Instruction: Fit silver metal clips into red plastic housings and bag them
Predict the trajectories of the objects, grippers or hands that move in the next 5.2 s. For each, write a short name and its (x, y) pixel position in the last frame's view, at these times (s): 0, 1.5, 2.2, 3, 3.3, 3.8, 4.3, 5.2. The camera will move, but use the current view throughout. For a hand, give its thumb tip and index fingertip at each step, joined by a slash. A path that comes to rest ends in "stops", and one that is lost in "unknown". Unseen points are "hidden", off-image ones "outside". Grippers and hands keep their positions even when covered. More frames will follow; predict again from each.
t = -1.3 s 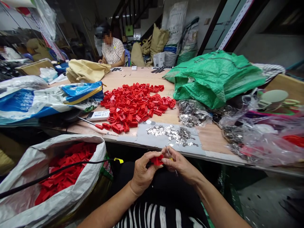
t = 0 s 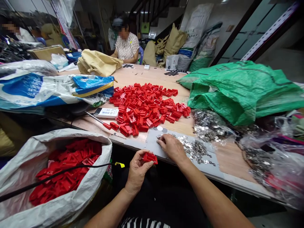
red plastic housing: (150, 158) (163, 158) (158, 150) (159, 149) (157, 154) (165, 165) (165, 166) (106, 151)
small yellow-handled screwdriver: hidden (182, 162) hidden hidden hidden (177, 169) (178, 170) hidden
silver metal clip: (159, 137) (172, 160) (163, 154) hidden hidden hidden hidden hidden
left hand: (153, 161)/(149, 152) (167, 163)/(164, 149) (162, 155)/(164, 144) (163, 155)/(164, 146) (164, 159)/(161, 149) (162, 157)/(162, 159) (158, 156)/(165, 161) (138, 159)/(148, 158)
right hand: (160, 140)/(161, 141) (176, 161)/(169, 154) (168, 156)/(163, 155) (166, 155)/(163, 155) (176, 160)/(171, 157) (175, 173)/(165, 158) (176, 174)/(167, 162) (121, 172)/(112, 159)

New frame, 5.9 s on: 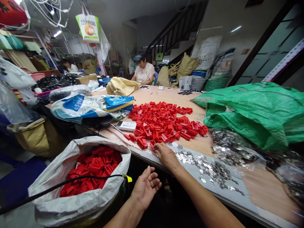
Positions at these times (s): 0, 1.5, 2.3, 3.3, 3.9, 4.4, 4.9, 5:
red plastic housing: (153, 145) (188, 188) (188, 194) (192, 197) (193, 202) (179, 190) (167, 178) (166, 177)
small yellow-handled screwdriver: hidden (208, 186) (201, 196) (210, 198) (207, 203) (195, 195) hidden hidden
silver metal clip: hidden (197, 186) (192, 189) hidden hidden hidden hidden hidden
left hand: (150, 166)/(153, 169) (190, 195)/(189, 181) (188, 196)/(193, 187) (189, 198)/(197, 191) (194, 207)/(199, 199) (180, 196)/(178, 184) (168, 181)/(165, 171) (167, 180)/(164, 170)
right hand: (157, 150)/(154, 148) (200, 182)/(198, 183) (196, 193)/(191, 192) (201, 196)/(200, 195) (200, 202)/(195, 196) (190, 196)/(184, 189) (180, 159)/(179, 159) (179, 158)/(179, 159)

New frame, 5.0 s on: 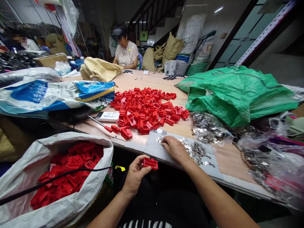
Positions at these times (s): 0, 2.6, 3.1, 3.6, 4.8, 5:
red plastic housing: (151, 164) hidden (168, 162) (166, 167) (168, 168) (171, 169)
small yellow-handled screwdriver: hidden hidden hidden (177, 172) (183, 172) (181, 168)

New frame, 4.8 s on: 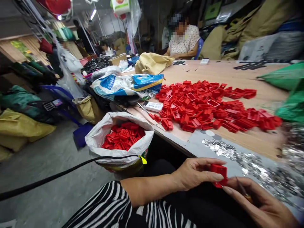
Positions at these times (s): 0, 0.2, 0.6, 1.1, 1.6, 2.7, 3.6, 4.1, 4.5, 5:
red plastic housing: (219, 175) (223, 177) (210, 162) (212, 160) (211, 161) (207, 156) (213, 164) (208, 168) (199, 163) hidden
small yellow-handled screwdriver: (245, 194) (243, 187) (238, 176) (229, 169) (235, 169) hidden hidden hidden hidden hidden
left hand: (230, 180)/(227, 163) (232, 185)/(228, 165) (217, 171)/(214, 153) (219, 170)/(214, 154) (221, 170)/(218, 158) (212, 163)/(215, 155) (211, 156)/(207, 160) (202, 157)/(209, 162) (193, 152)/(192, 156) (167, 144)/(179, 145)

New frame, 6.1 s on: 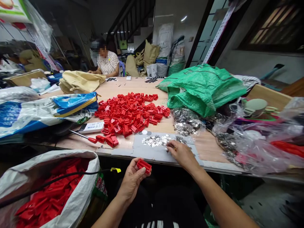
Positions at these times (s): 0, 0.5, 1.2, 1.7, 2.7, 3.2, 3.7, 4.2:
red plastic housing: (144, 166) (145, 164) (150, 171) (153, 174) (154, 182) (154, 167) (152, 168) (153, 174)
small yellow-handled screwdriver: hidden hidden (164, 161) (167, 170) (166, 170) (167, 163) (164, 163) (165, 168)
silver metal clip: hidden (162, 142) (154, 160) (156, 166) hidden hidden hidden hidden
left hand: (146, 167)/(143, 160) (143, 165)/(143, 153) (146, 163)/(153, 160) (150, 167)/(155, 162) (154, 171)/(157, 163) (159, 172)/(158, 159) (155, 172)/(158, 163) (155, 179)/(155, 169)
right hand: (167, 147)/(166, 147) (164, 143)/(164, 144) (156, 162)/(155, 161) (160, 169)/(156, 170) (157, 176)/(162, 173) (158, 165)/(162, 165) (156, 166)/(159, 164) (159, 174)/(158, 169)

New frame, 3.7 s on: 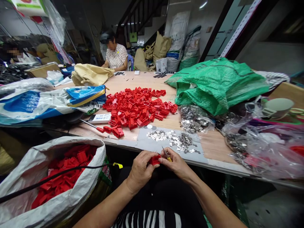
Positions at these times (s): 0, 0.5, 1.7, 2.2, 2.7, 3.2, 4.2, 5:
red plastic housing: (155, 160) (156, 165) (147, 152) (152, 157) (156, 158) (149, 147) (149, 147) (147, 158)
small yellow-handled screwdriver: (168, 156) (167, 160) (168, 146) (168, 162) (170, 161) (163, 150) hidden hidden
silver metal clip: hidden hidden (158, 148) (158, 161) hidden hidden hidden hidden
left hand: (158, 163)/(161, 155) (158, 169)/(158, 160) (148, 152)/(146, 143) (153, 157)/(153, 147) (159, 163)/(157, 151) (152, 151)/(153, 141) (153, 151)/(154, 143) (144, 151)/(148, 153)
right hand: (159, 158)/(163, 157) (161, 165)/(161, 161) (160, 145)/(160, 149) (159, 163)/(159, 166) (159, 166)/(165, 164) (161, 153)/(157, 149) (157, 152)/(154, 152) (154, 161)/(148, 152)

